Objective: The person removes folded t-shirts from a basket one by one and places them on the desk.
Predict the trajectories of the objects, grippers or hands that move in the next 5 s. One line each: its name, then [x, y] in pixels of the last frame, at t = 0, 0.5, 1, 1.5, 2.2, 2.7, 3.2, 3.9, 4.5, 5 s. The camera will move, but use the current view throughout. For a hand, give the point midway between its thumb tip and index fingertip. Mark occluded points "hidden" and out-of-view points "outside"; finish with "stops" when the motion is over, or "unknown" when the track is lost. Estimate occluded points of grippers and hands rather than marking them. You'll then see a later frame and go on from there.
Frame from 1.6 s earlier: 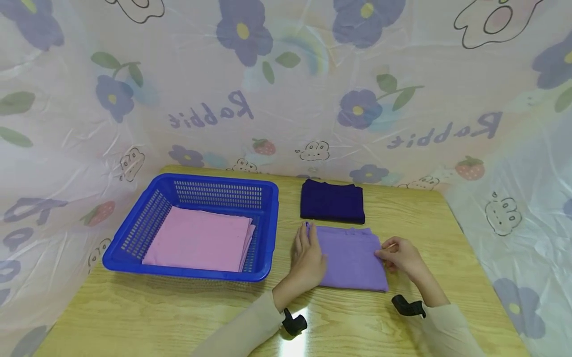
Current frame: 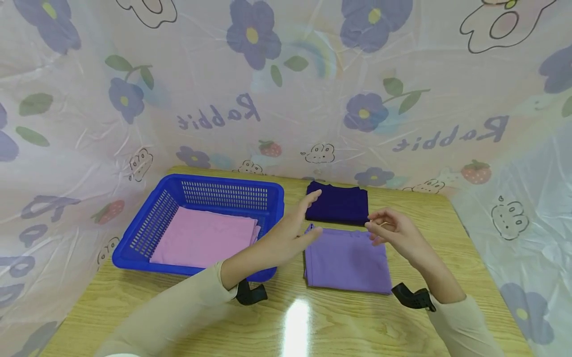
left hand: [325, 209] [296, 195] [264, 188] [222, 183] [191, 184] [179, 194] [180, 201] [179, 219] [177, 226] [177, 229]
right hand: [370, 223] [348, 213] [327, 200] [299, 193] [260, 194] [250, 198] [246, 200] [239, 214] [243, 220] [246, 225]

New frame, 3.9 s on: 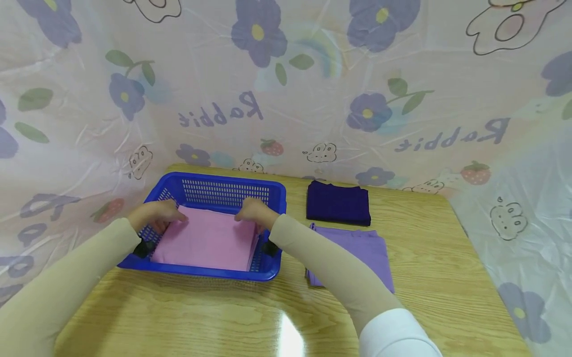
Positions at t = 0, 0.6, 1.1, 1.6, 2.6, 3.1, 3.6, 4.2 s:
folded pink t-shirt: [208, 239] [209, 239] [212, 238] [212, 238] [216, 238] [217, 233] [216, 222] [226, 212]
left hand: [180, 218] [178, 225] [178, 228] [179, 228] [180, 226] [181, 223] [176, 213] [181, 204]
right hand: [241, 214] [245, 220] [248, 224] [248, 229] [248, 226] [247, 223] [244, 211] [258, 198]

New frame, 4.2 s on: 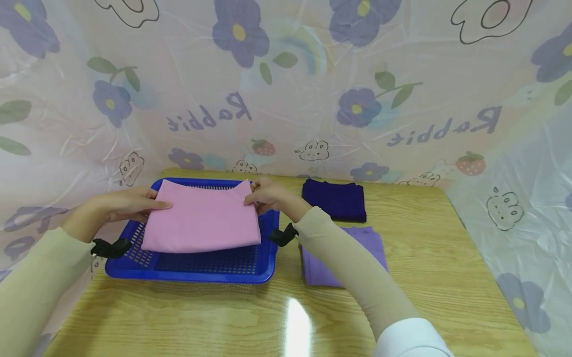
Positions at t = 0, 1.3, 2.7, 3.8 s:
folded pink t-shirt: [204, 218] [255, 205] [335, 199] [403, 201]
left hand: [171, 209] [220, 193] [295, 185] [366, 190]
right hand: [249, 200] [297, 187] [376, 181] [442, 185]

